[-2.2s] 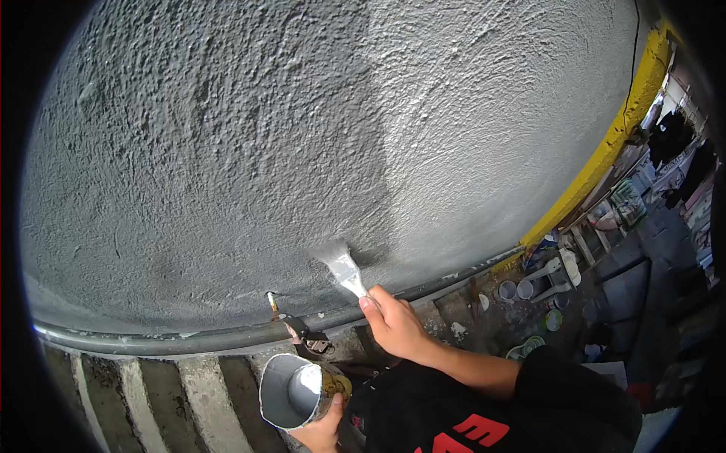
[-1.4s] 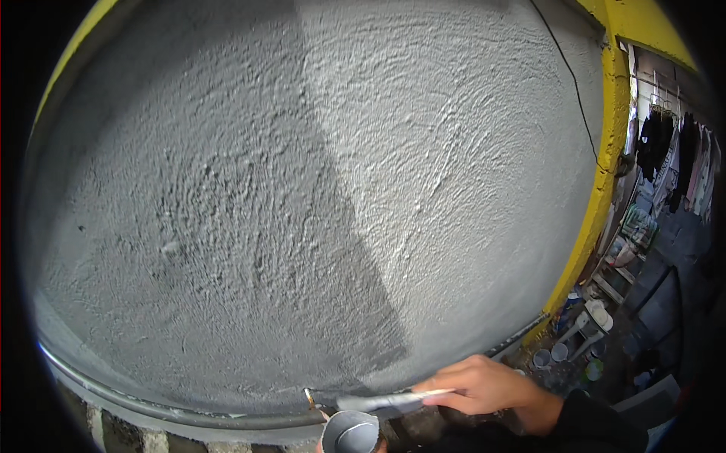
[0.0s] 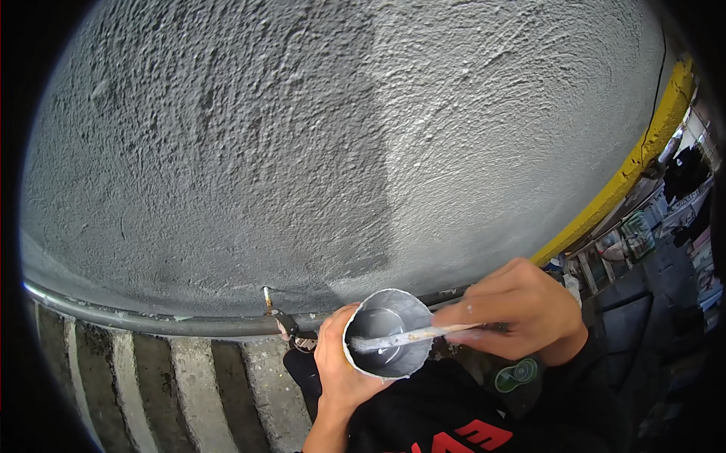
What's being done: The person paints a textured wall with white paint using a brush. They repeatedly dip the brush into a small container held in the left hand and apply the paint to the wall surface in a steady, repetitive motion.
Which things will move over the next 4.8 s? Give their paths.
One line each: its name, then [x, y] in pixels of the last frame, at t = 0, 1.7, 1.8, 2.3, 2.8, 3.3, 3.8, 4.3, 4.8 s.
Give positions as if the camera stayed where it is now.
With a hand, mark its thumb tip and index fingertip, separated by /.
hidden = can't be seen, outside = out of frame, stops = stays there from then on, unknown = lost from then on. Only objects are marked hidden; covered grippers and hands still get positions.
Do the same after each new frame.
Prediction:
paintbrush with red-tipped handle: [420, 335] hidden hidden hidden hidden hidden hidden outside hidden
small paint can: [387, 334] [257, 281] [258, 281] [263, 290] [261, 294] [257, 299] [253, 303] [249, 307] [262, 318]
left hand: [410, 358]/[357, 309] [308, 350]/[252, 304] [307, 350]/[251, 305] [310, 355]/[253, 308] [309, 362]/[251, 315] [304, 367]/[246, 318] [299, 366]/[242, 321] [306, 372]/[242, 322] [313, 379]/[246, 329]

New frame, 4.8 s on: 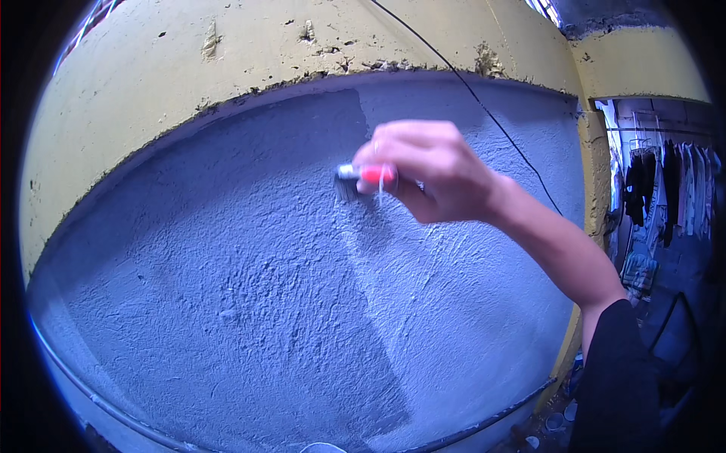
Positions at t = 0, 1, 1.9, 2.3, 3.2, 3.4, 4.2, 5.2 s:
paintbrush with red-tipped handle: [357, 173] [353, 185] [415, 265] [404, 268] [451, 397] [424, 431] [420, 426] [434, 319]
small paint can: [323, 448] [325, 452] [317, 451] [322, 450] outside outside outside outside
left hand: outside outside outside outside outside/[382, 449] outside/[386, 448] outside/[399, 444] outside/[375, 439]
right hand: [371, 182]/[372, 175] [358, 197]/[363, 190] [430, 276]/[417, 264] [413, 279]/[413, 271] [465, 408]/[463, 391] [435, 436]/[428, 424] [432, 427]/[423, 420] [445, 340]/[443, 333]

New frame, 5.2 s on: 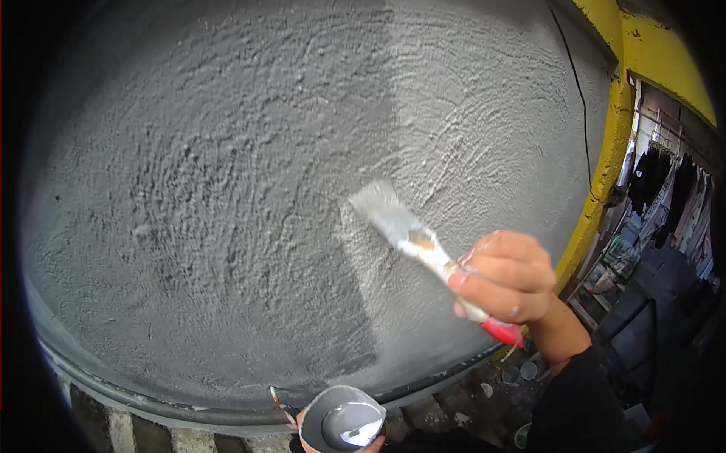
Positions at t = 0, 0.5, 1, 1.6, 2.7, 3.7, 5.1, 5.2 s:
paintbrush with red-tipped handle: [437, 260] [420, 291] [391, 279] [389, 318] [423, 305] [414, 295] [409, 328] [407, 342]
small paint can: [343, 421] [338, 424] [333, 429] [331, 431] [328, 433] [320, 439] [317, 431] [320, 430]
left hand: [385, 435]/[337, 398] [376, 439]/[326, 407] [375, 443]/[320, 414] [371, 446]/[322, 416] [369, 442]/[322, 412] [362, 448]/[308, 418] [356, 439]/[304, 410] [358, 438]/[306, 409]
right hand: [446, 293]/[450, 287] [433, 307]/[426, 298] [410, 315]/[408, 310] [409, 343]/[399, 339] [440, 334]/[436, 330] [420, 326]/[419, 323] [423, 350]/[420, 344] [421, 358]/[418, 351]

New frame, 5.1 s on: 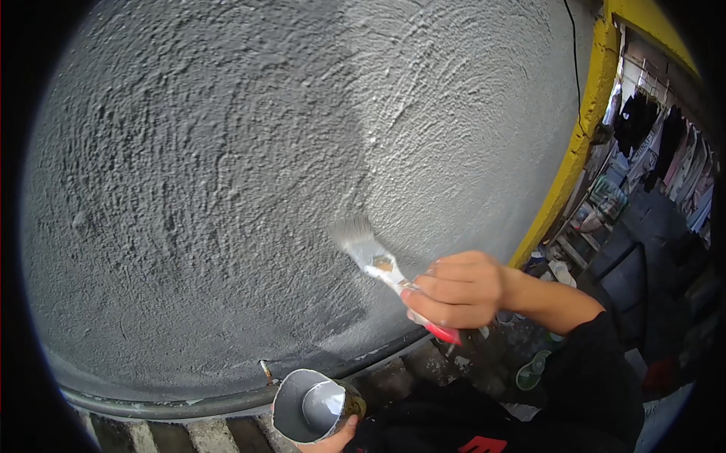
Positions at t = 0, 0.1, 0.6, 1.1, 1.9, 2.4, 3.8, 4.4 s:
paintbrush with red-tipped handle: [395, 279] [395, 295] [398, 312] [386, 320] [405, 306] [401, 340] [374, 317] [390, 337]
left hand: [356, 410]/[297, 385] [358, 408]/[299, 383] [350, 414]/[298, 389] [352, 416]/[300, 395] [360, 421]/[304, 398] [359, 423]/[303, 400] [344, 417]/[299, 394] [342, 416]/[292, 396]
right hand: [414, 304]/[410, 298] [414, 312]/[409, 305] [423, 325]/[416, 326] [396, 338]/[398, 342] [417, 324]/[414, 340] [411, 345]/[414, 359] [397, 340]/[402, 345] [398, 346]/[402, 355]

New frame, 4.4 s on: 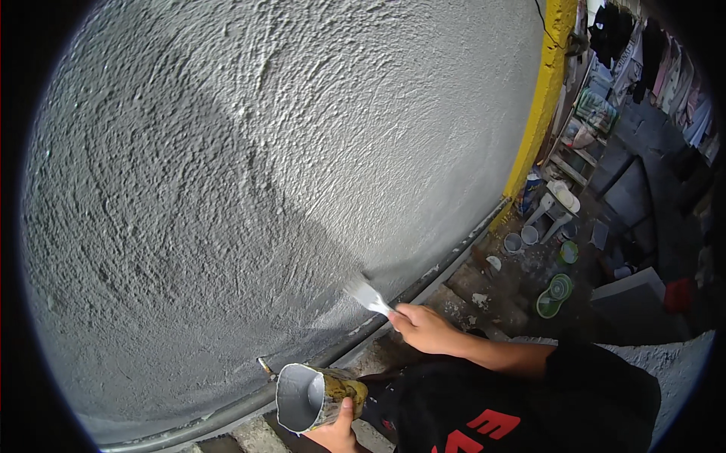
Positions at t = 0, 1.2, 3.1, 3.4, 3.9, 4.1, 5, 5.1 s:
paintbrush with red-tipped handle: [379, 305] [342, 283] [421, 343] [433, 335] [437, 343] [430, 359] [432, 412] [475, 369]
small paint can: [314, 398] [328, 400] [402, 361] [417, 350] [399, 344] [386, 355] [336, 353] [335, 345]
left hand: [344, 399]/[294, 387] [365, 400]/[305, 389] [417, 362]/[373, 349] [428, 358]/[386, 340] [426, 353]/[370, 330] [424, 365]/[358, 334] [408, 379]/[329, 338] [399, 377]/[317, 342]
right hand: [388, 313]/[397, 320] [365, 307]/[377, 318] [443, 341]/[445, 332] [455, 340]/[448, 327] [488, 361]/[460, 351] [508, 401]/[460, 387] [514, 428]/[484, 419] [542, 403]/[541, 383]

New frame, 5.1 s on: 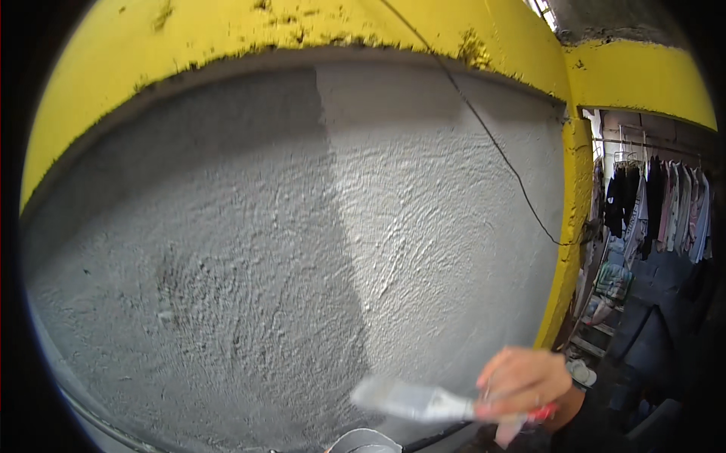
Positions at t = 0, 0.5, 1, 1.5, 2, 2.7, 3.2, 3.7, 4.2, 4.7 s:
paintbrush with red-tipped handle: [454, 408] [403, 114] [291, 117] [260, 120] [392, 88] [385, 96] [381, 132] [382, 86] [368, 120] [293, 154]
small paint can: [365, 444] [332, 438] [324, 437] [320, 439] [329, 440] [329, 444] hidden hidden hidden hidden
left hand: outside/[352, 440] outside/[318, 448] outside/[320, 445] outside/[318, 450] outside/[320, 448] outside outside outside outside outside
right hand: [485, 434]/[475, 410] [407, 176]/[415, 122] [297, 168]/[292, 131] [273, 152]/[271, 129] [412, 118]/[403, 94] [390, 137]/[381, 105] [399, 139]/[389, 123] [397, 112]/[386, 88] [389, 148]/[372, 127] [315, 170]/[300, 150]

